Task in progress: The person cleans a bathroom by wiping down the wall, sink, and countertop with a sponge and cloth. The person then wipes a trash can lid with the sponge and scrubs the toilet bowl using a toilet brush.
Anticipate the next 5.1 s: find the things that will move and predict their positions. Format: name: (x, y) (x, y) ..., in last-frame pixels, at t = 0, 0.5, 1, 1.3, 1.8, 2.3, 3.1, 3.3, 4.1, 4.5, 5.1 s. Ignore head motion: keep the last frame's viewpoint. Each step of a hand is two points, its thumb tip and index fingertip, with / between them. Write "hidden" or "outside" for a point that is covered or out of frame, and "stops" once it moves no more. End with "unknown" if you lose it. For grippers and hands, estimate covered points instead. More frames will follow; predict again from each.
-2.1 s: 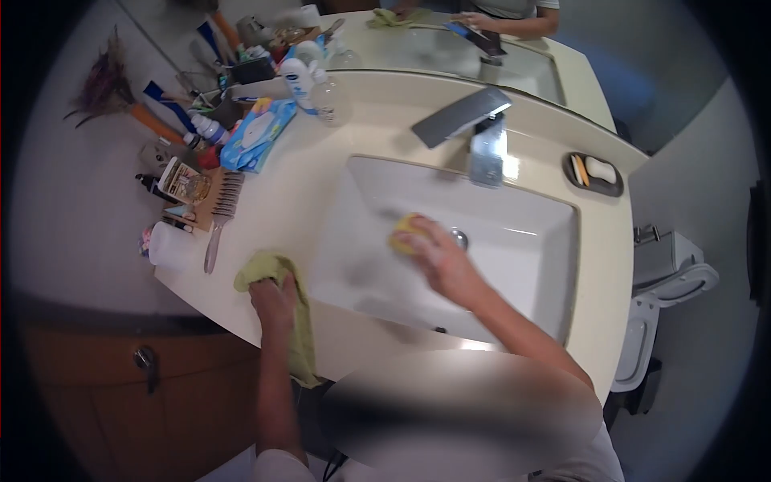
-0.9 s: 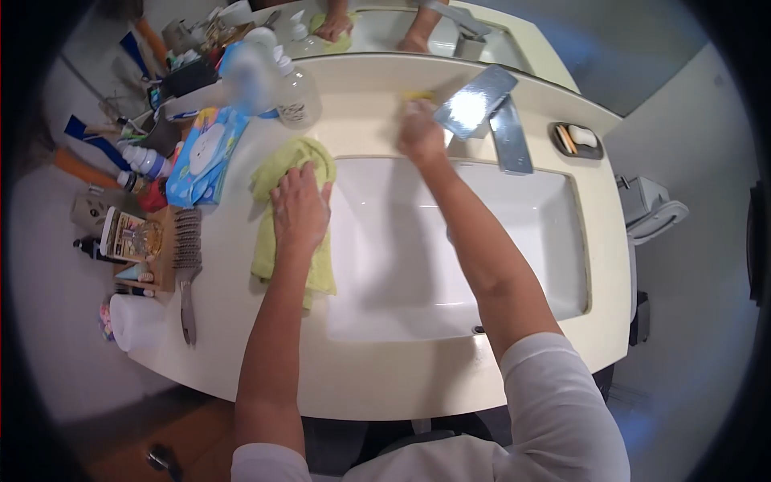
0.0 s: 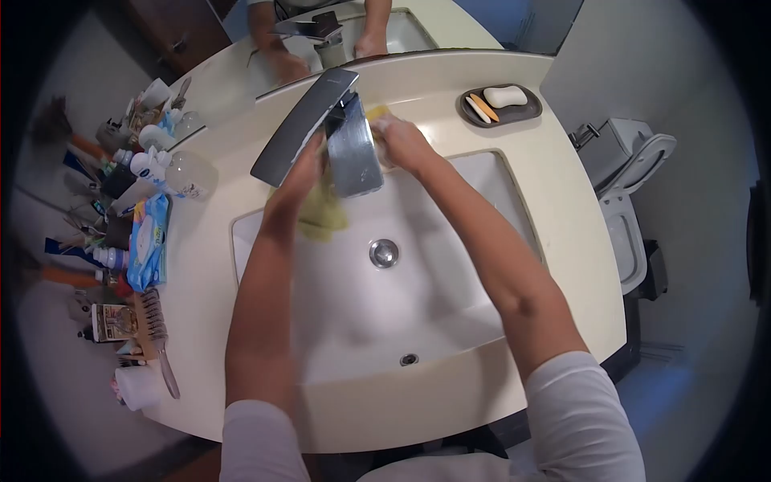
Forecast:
yellow and green sponge: (378, 118) (365, 91) (370, 91) (374, 92) (322, 129) (322, 145) (230, 168) (306, 70) (545, 124) (501, 122) (411, 145)
light green cloth: (318, 205) (311, 206) (313, 201) (313, 198) (304, 181) (293, 180) (281, 200) (285, 172) (226, 289) (269, 406) (297, 384)
dark oval soap dish with soaps: (499, 105) (499, 105) (499, 105) (499, 105) (499, 105) (499, 105) (499, 105) (499, 105) (499, 105) (466, 107) (419, 112)
left hand: (326, 142)/(325, 132) (318, 153)/(319, 131) (323, 150)/(319, 129) (317, 138)/(321, 128) (319, 144)/(316, 130) (315, 140)/(315, 137) (322, 149)/(310, 123) (319, 149)/(311, 125) (180, 273)/(198, 249) (211, 408)/(216, 375) (235, 390)/(243, 356)
right hand: (385, 137)/(369, 127) (353, 86)/(339, 80) (352, 89)/(338, 103) (373, 109)/(369, 95) (332, 166)/(324, 148) (334, 117)/(324, 131) (255, 181)/(249, 143) (300, 99)/(312, 73) (554, 106)/(556, 110) (508, 104)/(510, 113) (428, 150)/(422, 150)

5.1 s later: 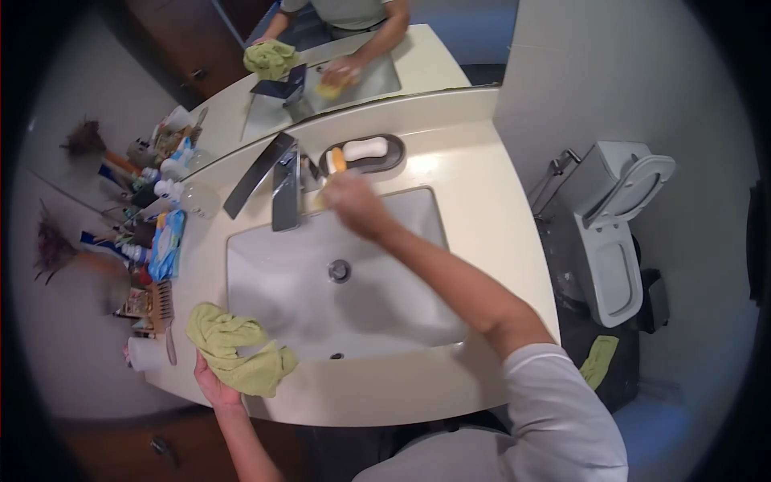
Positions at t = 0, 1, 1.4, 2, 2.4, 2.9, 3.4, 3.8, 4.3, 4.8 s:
yellow and green sponge: (328, 193) (505, 112) (475, 89) (463, 86) (432, 138) (516, 262) (371, 392) (257, 388) (554, 374) (501, 403)
light green cloth: (239, 349) (222, 342) (216, 353) (211, 353) (208, 366) (203, 402) outside (204, 480) (244, 439) (369, 381)
left hand: (199, 344)/(208, 325) (184, 340)/(193, 321) (179, 351)/(187, 333) (172, 351)/(180, 332) (168, 367)/(175, 345) (160, 404)/(163, 386) outside/(176, 481) outside/(181, 470) (201, 432)/(215, 417) (374, 358)/(362, 337)
right hand: (340, 196)/(339, 196) (498, 108)/(506, 105) (454, 98)/(461, 89) (463, 96)/(461, 94) (432, 141)/(434, 139) (506, 284)/(506, 273) (356, 424)/(363, 406) (266, 418)/(258, 396) (552, 406)/(560, 390) (516, 419)/(521, 394)

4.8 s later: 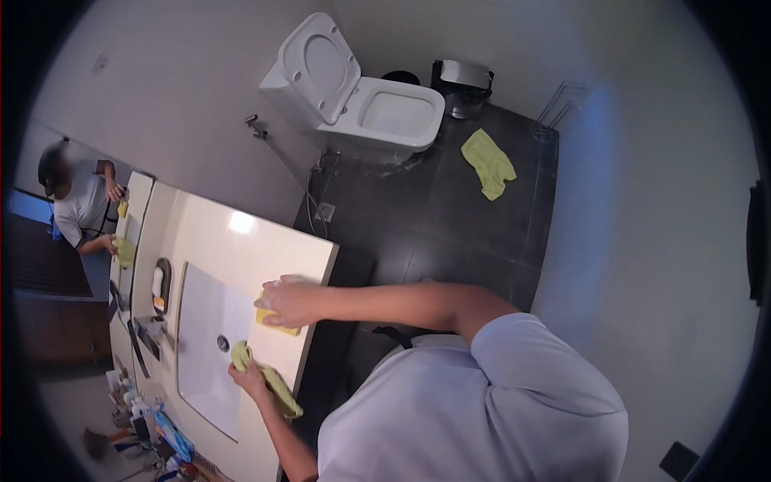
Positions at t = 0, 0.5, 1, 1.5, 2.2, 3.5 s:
yellow and green sponge: (277, 316) (282, 300) hidden hidden hidden hidden
light green cloth: (489, 163) (489, 163) (489, 163) (489, 163) (489, 163) (484, 133)
left hand: (248, 364)/(232, 361) (242, 241)/(231, 232) (373, 167)/(372, 166) (371, 168)/(369, 171) (383, 216)/(382, 221) (411, 158)/(409, 160)
right hand: (274, 318)/(264, 301) (514, 215)/(513, 212) (539, 281)/(537, 283) (531, 188)/(530, 191) (495, 171)/(494, 172) (501, 142)/(500, 142)

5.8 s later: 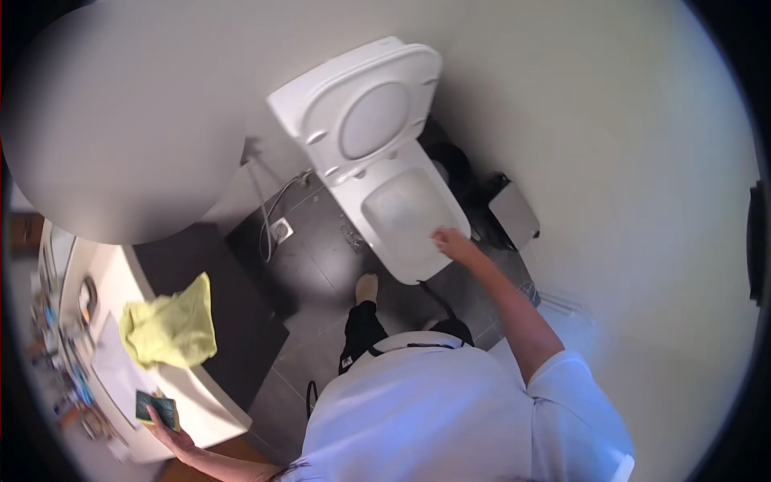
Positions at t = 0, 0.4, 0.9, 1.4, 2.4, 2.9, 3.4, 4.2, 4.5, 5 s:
yellow and green sponge: (157, 411) (449, 197) (476, 189) (530, 237) (539, 237) (557, 237) (517, 249) (540, 251) (560, 229) (560, 230)
steel trash can lid: (514, 214) (514, 214) (514, 214) (514, 214) (522, 207) (537, 198) (542, 202) (539, 206) (529, 206) (530, 209)
black trash bag: hidden hidden (497, 180) (497, 180) (497, 180) (497, 180) (497, 180) (528, 208) (528, 204) (506, 214)
left hand: (152, 404)/(148, 398) (448, 188)/(442, 187) (445, 155)/(446, 151) (489, 200)/(489, 194) (508, 196)/(504, 190) (529, 178)/(529, 172) (531, 180)/(531, 175) (527, 181)/(525, 172) (519, 182)/(519, 173) (478, 210)/(476, 205)
right hand: (436, 243)/(433, 239) (453, 198)/(440, 196) (478, 193)/(477, 188) (531, 237)/(532, 235) (542, 241)/(541, 237) (559, 238)/(556, 233) (522, 251)/(520, 248) (543, 254)/(541, 252) (566, 230)/(561, 223) (567, 231)/(559, 223)

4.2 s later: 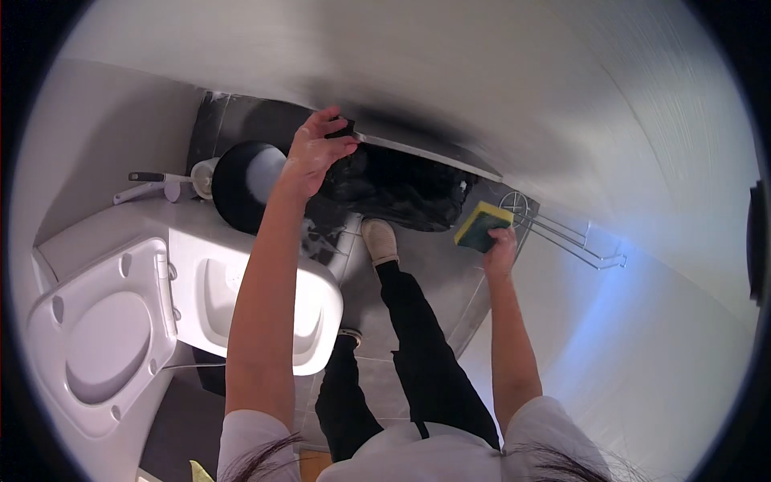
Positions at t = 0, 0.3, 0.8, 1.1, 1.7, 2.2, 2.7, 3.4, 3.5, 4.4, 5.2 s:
yellow and green sponge: (483, 227) (499, 186) (496, 188) (502, 191) (505, 184) (506, 179) (506, 178) (516, 179) (515, 179) (476, 205) (466, 220)
steel trash can lid: (428, 154) (420, 140) (427, 140) (427, 145) (429, 144) (425, 143) (422, 141) (424, 140) (427, 139) (407, 163) (402, 171)
black trash bag: (398, 187) (390, 183) (390, 175) (394, 176) (390, 173) (396, 181) (398, 179) (397, 177) (395, 176) (338, 151) (338, 151)
left hand: (348, 142)/(339, 112) (335, 155)/(329, 127) (334, 213)/(326, 206) (369, 219)/(367, 208) (426, 206)/(430, 196) (466, 191)/(465, 184) (470, 218)/(470, 214) (322, 186)/(328, 183) (326, 180)/(339, 177) (316, 196)/(306, 196) (344, 188)/(338, 181)
right hand: (492, 233)/(488, 225) (520, 190)/(502, 163) (523, 190)/(499, 164) (525, 195)/(500, 170) (526, 187)/(505, 167) (527, 183)/(509, 165) (527, 183)/(507, 163) (531, 183)/(509, 162) (531, 182)/(508, 160) (491, 206)/(478, 193) (474, 220)/(475, 213)

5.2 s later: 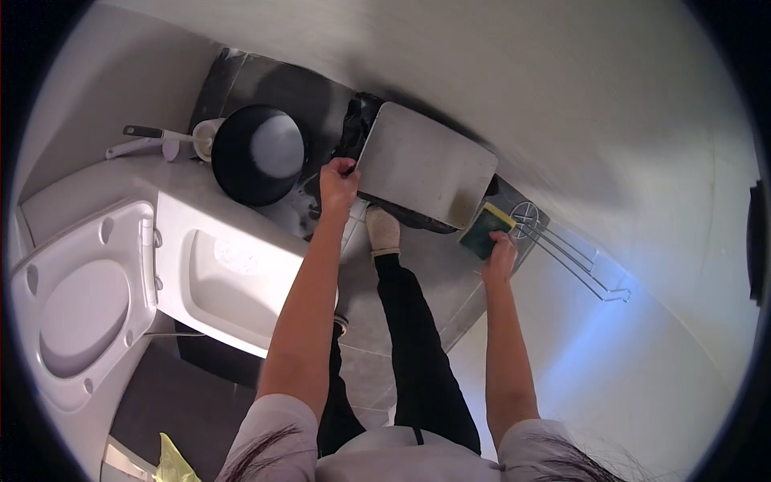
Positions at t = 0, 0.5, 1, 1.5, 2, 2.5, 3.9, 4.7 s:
yellow and green sponge: (487, 230) (376, 137) (395, 111) (496, 206) (372, 140) (391, 99) (439, 192) (439, 192)
left hand: (358, 172)/(353, 163) (358, 179)/(356, 168) (358, 180)/(358, 168) (359, 180)/(356, 169) (357, 182)/(355, 174) (355, 180)/(354, 171) (198, 346)/(190, 338) (83, 364)/(92, 363)
right hand: (493, 231)/(494, 223) (389, 163)/(394, 149) (411, 126)/(411, 114) (507, 212)/(510, 205) (380, 164)/(373, 151) (384, 146)/(378, 132) (337, 256)/(321, 241) (343, 404)/(337, 396)

